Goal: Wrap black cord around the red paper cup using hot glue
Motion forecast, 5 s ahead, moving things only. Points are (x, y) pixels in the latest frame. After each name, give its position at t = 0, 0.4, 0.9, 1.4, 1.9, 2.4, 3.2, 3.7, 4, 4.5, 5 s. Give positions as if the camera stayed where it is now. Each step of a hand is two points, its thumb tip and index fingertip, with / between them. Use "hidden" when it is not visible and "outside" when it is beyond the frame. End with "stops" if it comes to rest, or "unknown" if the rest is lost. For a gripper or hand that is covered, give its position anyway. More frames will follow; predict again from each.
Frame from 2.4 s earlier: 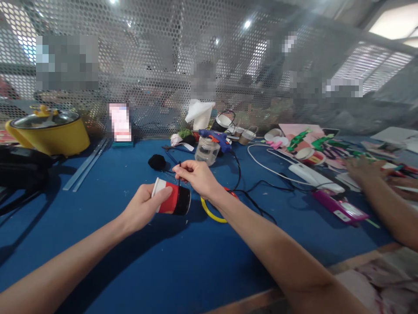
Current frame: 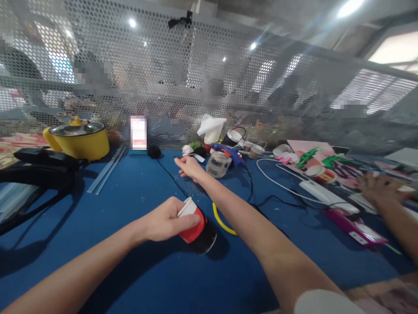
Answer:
red paper cup: (197, 227) (193, 208) (186, 205) (186, 203) (185, 202) (178, 200) (174, 203) stops
blue hot glue gun: (229, 153) (229, 153) (229, 153) (229, 153) (230, 150) (235, 161) (212, 202) (212, 210) (211, 210) (214, 203) (216, 202)
left hand: (202, 219)/(187, 232) (196, 199)/(187, 214) (191, 185)/(193, 200) (191, 194)/(183, 204) (188, 195)/(176, 204) (182, 190)/(177, 199) (181, 191)/(176, 199) (180, 192)/(174, 199) (181, 192)/(176, 199) (183, 193)/(180, 202) (182, 195)/(177, 203)
right hand: (173, 158)/(175, 164) (195, 174)/(186, 192) (196, 218)/(194, 189) (243, 155)/(242, 158) (227, 152)/(231, 158) (228, 170)/(224, 172) (210, 211)/(211, 213) (212, 216)/(212, 218) (212, 218)/(213, 221) (212, 213)/(212, 215) (215, 211)/(217, 219)

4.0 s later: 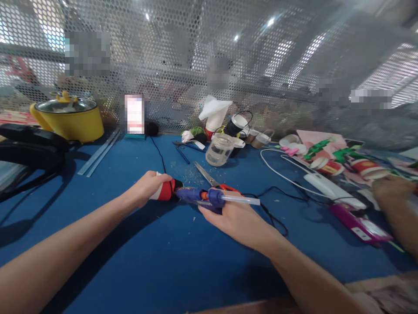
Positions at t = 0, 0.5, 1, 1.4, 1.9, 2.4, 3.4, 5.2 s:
blue hot glue gun: (204, 197) (208, 190) (210, 189) (210, 184) (213, 184) (211, 187) (207, 196) (231, 136)
right hand: (204, 205)/(205, 209) (205, 200)/(205, 202) (207, 199)/(210, 207) (208, 194)/(216, 202) (207, 194)/(215, 201) (209, 197)/(217, 205) (205, 204)/(204, 206) (228, 133)/(227, 141)

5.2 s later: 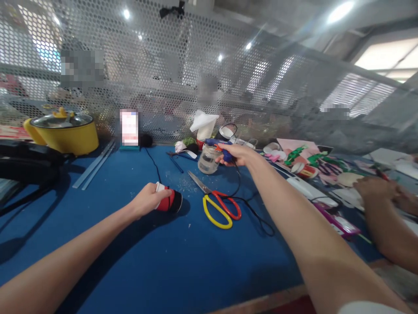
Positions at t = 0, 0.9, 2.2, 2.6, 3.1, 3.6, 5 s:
red paper cup: (168, 200) (175, 200) (178, 205) (179, 204) (179, 203) (163, 189) (164, 189)
black cord strand: (157, 171) (171, 184) (187, 184) (185, 187) (177, 185) (165, 171) (161, 169)
left hand: (172, 190)/(164, 199) (179, 203)/(167, 213) (180, 197)/(174, 206) (180, 199)/(175, 208) (179, 197)/(172, 206) (160, 177)/(161, 182) (167, 173)/(168, 182)
right hand: (218, 144)/(218, 152) (173, 189)/(174, 192) (186, 173)/(184, 171) (183, 178)/(181, 178) (179, 186)/(177, 184) (183, 182)/(180, 178) (176, 188)/(183, 193)

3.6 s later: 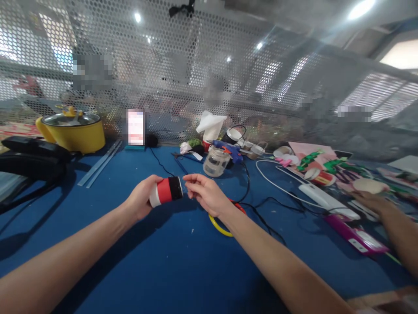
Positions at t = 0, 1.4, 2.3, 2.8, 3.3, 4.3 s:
red paper cup: (166, 191) (168, 191) (174, 205) (175, 207) (172, 203) (167, 205)
blue hot glue gun: (229, 150) (229, 150) (229, 150) (229, 150) (229, 150) (217, 167)
black cord strand: (168, 172) (165, 171) (165, 180) (164, 184) (157, 181) (157, 181)
left hand: (164, 179)/(164, 184) (170, 175)/(172, 184) (182, 194)/(175, 204) (183, 195)/(174, 206) (177, 190)/(166, 202) (175, 189)/(168, 200)
right hand: (187, 185)/(185, 180) (180, 190)/(187, 196) (190, 183)/(172, 186) (188, 184)/(173, 185) (242, 137)/(245, 144) (206, 182)/(205, 179)

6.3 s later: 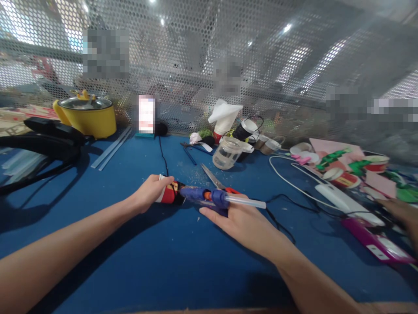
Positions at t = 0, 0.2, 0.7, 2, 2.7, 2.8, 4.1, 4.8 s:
blue hot glue gun: (208, 197) (208, 198) (210, 191) (211, 194) (213, 186) (213, 184) (213, 190) (217, 179)
right hand: (204, 207)/(206, 208) (204, 209)/(205, 209) (206, 203)/(209, 210) (207, 205)/(215, 220) (206, 199)/(225, 218) (206, 197)/(223, 217) (206, 201)/(217, 216) (209, 192)/(211, 196)

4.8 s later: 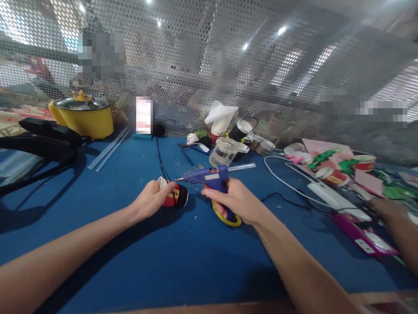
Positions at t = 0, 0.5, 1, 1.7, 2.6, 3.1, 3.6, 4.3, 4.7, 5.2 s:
red paper cup: (174, 194) (173, 192) (173, 191) (176, 196) (180, 202) (180, 201) (182, 202) (180, 200) (178, 195) (177, 190)
blue hot glue gun: (212, 178) (240, 136) (238, 142) stops
black cord strand: (161, 166) (161, 166) (161, 166) (181, 176) (189, 180) (189, 180) (188, 183) (180, 175) (175, 174) (174, 168)
left hand: (176, 182)/(170, 197) (174, 181)/(165, 196) (173, 180)/(170, 196) (178, 185)/(172, 199) (182, 191)/(176, 202) (183, 192)/(179, 205) (184, 195)/(176, 209) (180, 195)/(174, 209) (179, 191)/(176, 204) (179, 188)/(176, 198)
right hand: (205, 191)/(208, 195) (233, 138)/(233, 146) (241, 138)/(245, 152) (177, 165)/(175, 170) (184, 159)/(182, 165) (183, 161)/(182, 168) (180, 167)/(179, 174) (175, 177)/(176, 184) (186, 158)/(183, 172) (189, 186)/(184, 186)

